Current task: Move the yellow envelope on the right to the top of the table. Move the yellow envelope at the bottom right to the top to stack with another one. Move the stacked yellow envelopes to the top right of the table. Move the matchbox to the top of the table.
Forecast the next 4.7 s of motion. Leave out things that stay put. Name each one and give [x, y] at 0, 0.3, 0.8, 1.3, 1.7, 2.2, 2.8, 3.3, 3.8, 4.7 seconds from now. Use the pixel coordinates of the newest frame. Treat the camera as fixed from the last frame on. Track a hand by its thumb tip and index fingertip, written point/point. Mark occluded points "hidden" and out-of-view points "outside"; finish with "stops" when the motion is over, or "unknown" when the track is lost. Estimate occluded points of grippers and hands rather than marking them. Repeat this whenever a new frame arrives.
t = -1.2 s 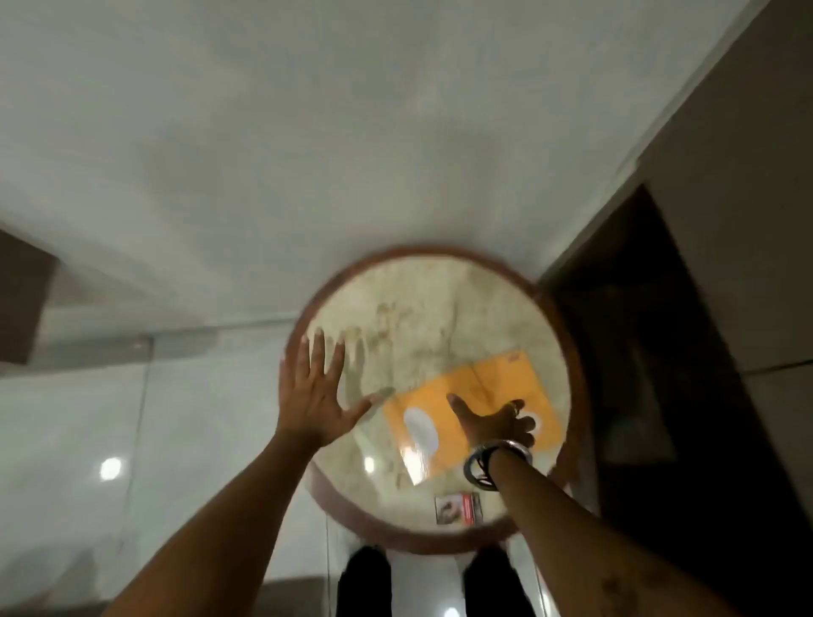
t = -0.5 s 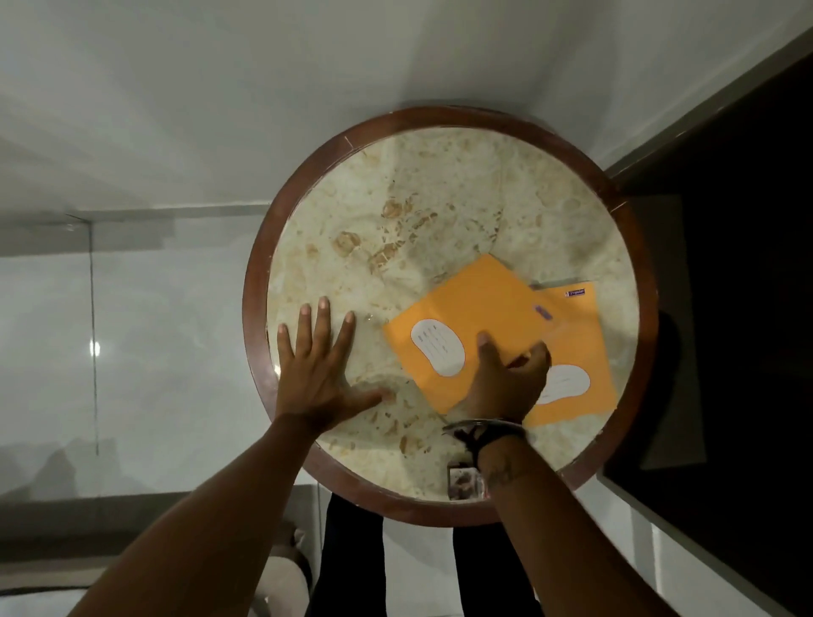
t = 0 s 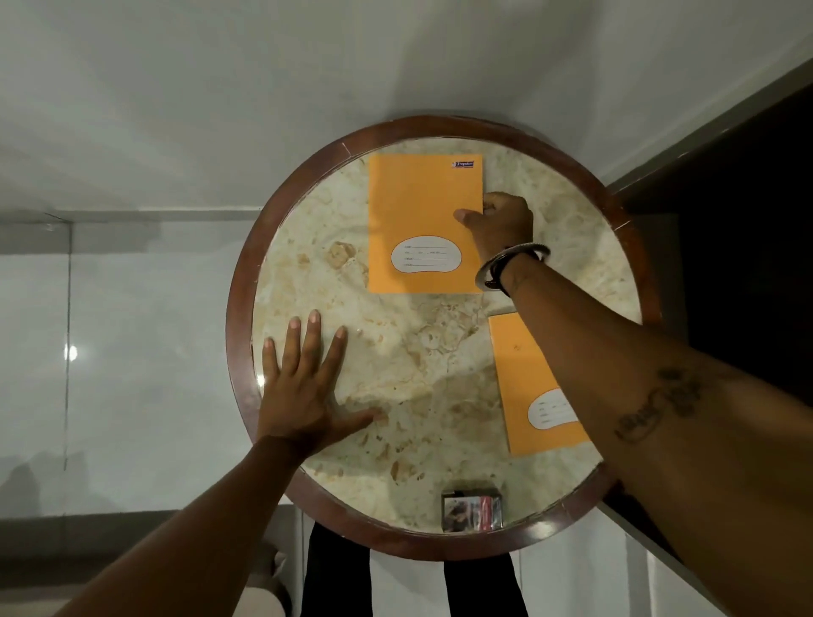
yellow envelope-like notebook with white label: [539, 382] [539, 382] [539, 382] [463, 262] [427, 216] [434, 210] [505, 252] [553, 220] stops
small printed matchbox: [471, 511] [471, 511] [471, 511] [471, 511] [471, 511] [471, 511] [471, 511] [471, 511] [471, 511] [447, 164]
left hand: [379, 408]/[335, 323] [381, 406]/[337, 324] [382, 406]/[335, 326] [382, 408]/[336, 323] [382, 405]/[335, 327] [406, 137]/[385, 173] [471, 252]/[447, 240] [550, 198]/[505, 218] [418, 327]/[356, 263] [399, 365]/[346, 298]
right hand: [458, 214]/[467, 217] [488, 261]/[530, 239] [541, 363]/[595, 353] [493, 224]/[500, 215] [457, 186]/[471, 191] [462, 174]/[477, 207] [523, 275]/[551, 257] [585, 215]/[598, 220] [490, 460]/[499, 404] [429, 173]/[456, 180]

